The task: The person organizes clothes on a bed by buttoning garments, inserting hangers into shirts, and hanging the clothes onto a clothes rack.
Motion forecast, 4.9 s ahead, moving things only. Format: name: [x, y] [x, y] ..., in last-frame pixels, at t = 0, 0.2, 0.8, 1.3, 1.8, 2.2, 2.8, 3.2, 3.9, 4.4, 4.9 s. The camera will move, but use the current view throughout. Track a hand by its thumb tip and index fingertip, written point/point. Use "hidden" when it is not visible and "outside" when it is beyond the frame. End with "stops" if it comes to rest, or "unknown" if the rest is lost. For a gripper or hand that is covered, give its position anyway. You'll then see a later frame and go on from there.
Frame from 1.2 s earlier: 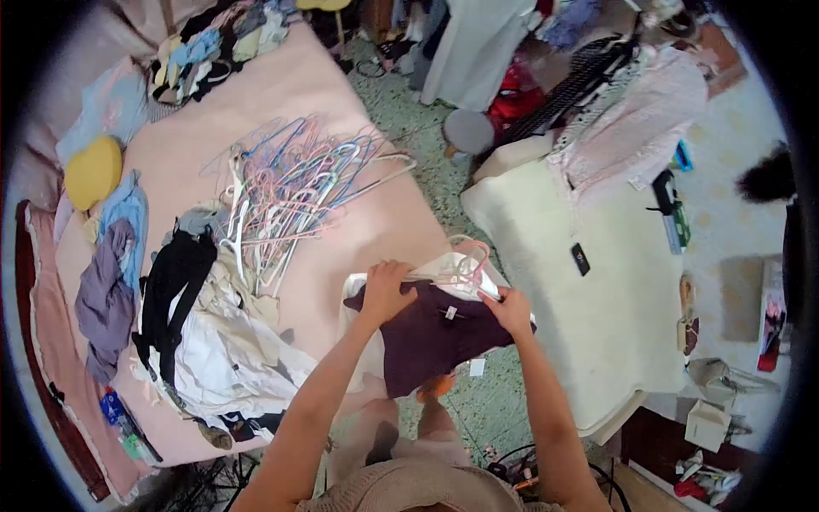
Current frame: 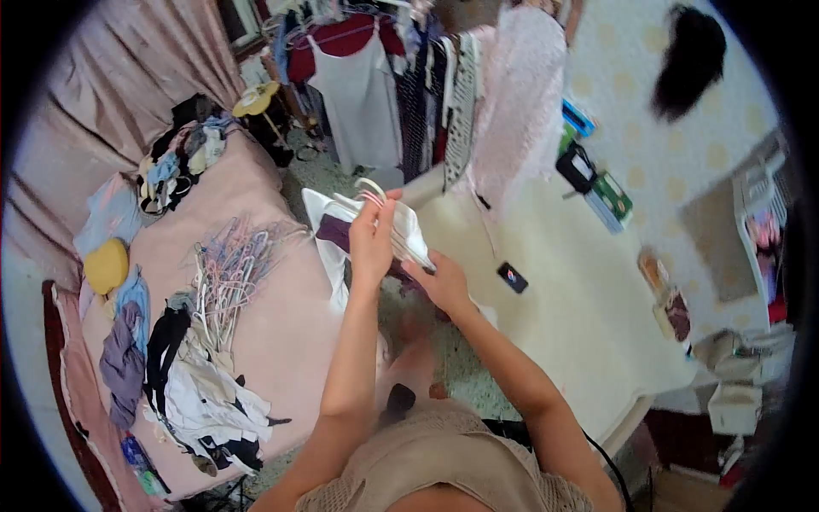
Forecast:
dark purple top on pink hanger: [390, 269] [373, 233] [304, 154] [312, 87] [330, 51] [325, 40] [319, 36] [314, 31] [334, 36] [325, 27] [322, 24]
white top on cream hanger: [335, 250] [314, 196] [314, 124] [327, 71] [341, 52] [335, 50] [332, 46] [333, 50] [352, 44] [347, 46] [329, 39]
white top on pink hanger: [412, 243] [369, 181] [303, 97] [317, 40] [324, 25] [321, 21] [325, 11] stops
left hand: [386, 202]/[394, 196] [353, 154]/[360, 149] [294, 69]/[297, 67] [318, 17]/[327, 19] [342, 5]/[354, 6] [354, 8]/[364, 9] [355, 6]/[365, 5] outside outside outside outside
right hand: [405, 266]/[424, 268] [373, 214]/[389, 217] [305, 111]/[314, 120] [328, 54]/[336, 63] [338, 43]/[348, 47] [347, 32]/[351, 38] [337, 32]/[354, 25] [343, 39]/[348, 40] [337, 39]/[352, 32] [353, 29]/[366, 17] [334, 32]/[345, 17]

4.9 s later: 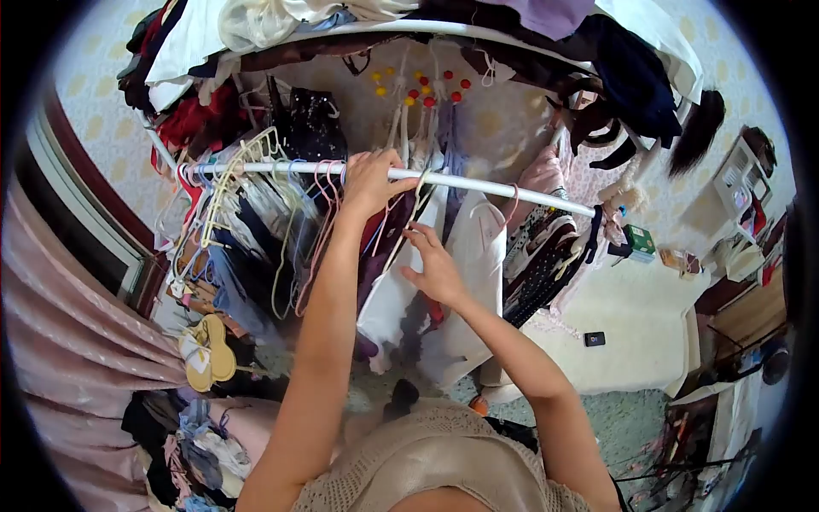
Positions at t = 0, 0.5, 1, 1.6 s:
dark purple top on pink hanger: [380, 262] [382, 248] [371, 278] [369, 283]
white top on pink hanger: [471, 279] [466, 282] [412, 284] [419, 285]
left hand: [414, 181]/[395, 168] [423, 185]/[415, 170] [416, 192]/[416, 167] [401, 166]/[407, 149]
right hand: [408, 267]/[412, 229] [469, 250]/[489, 224] [409, 255]/[424, 222] [426, 233]/[442, 202]

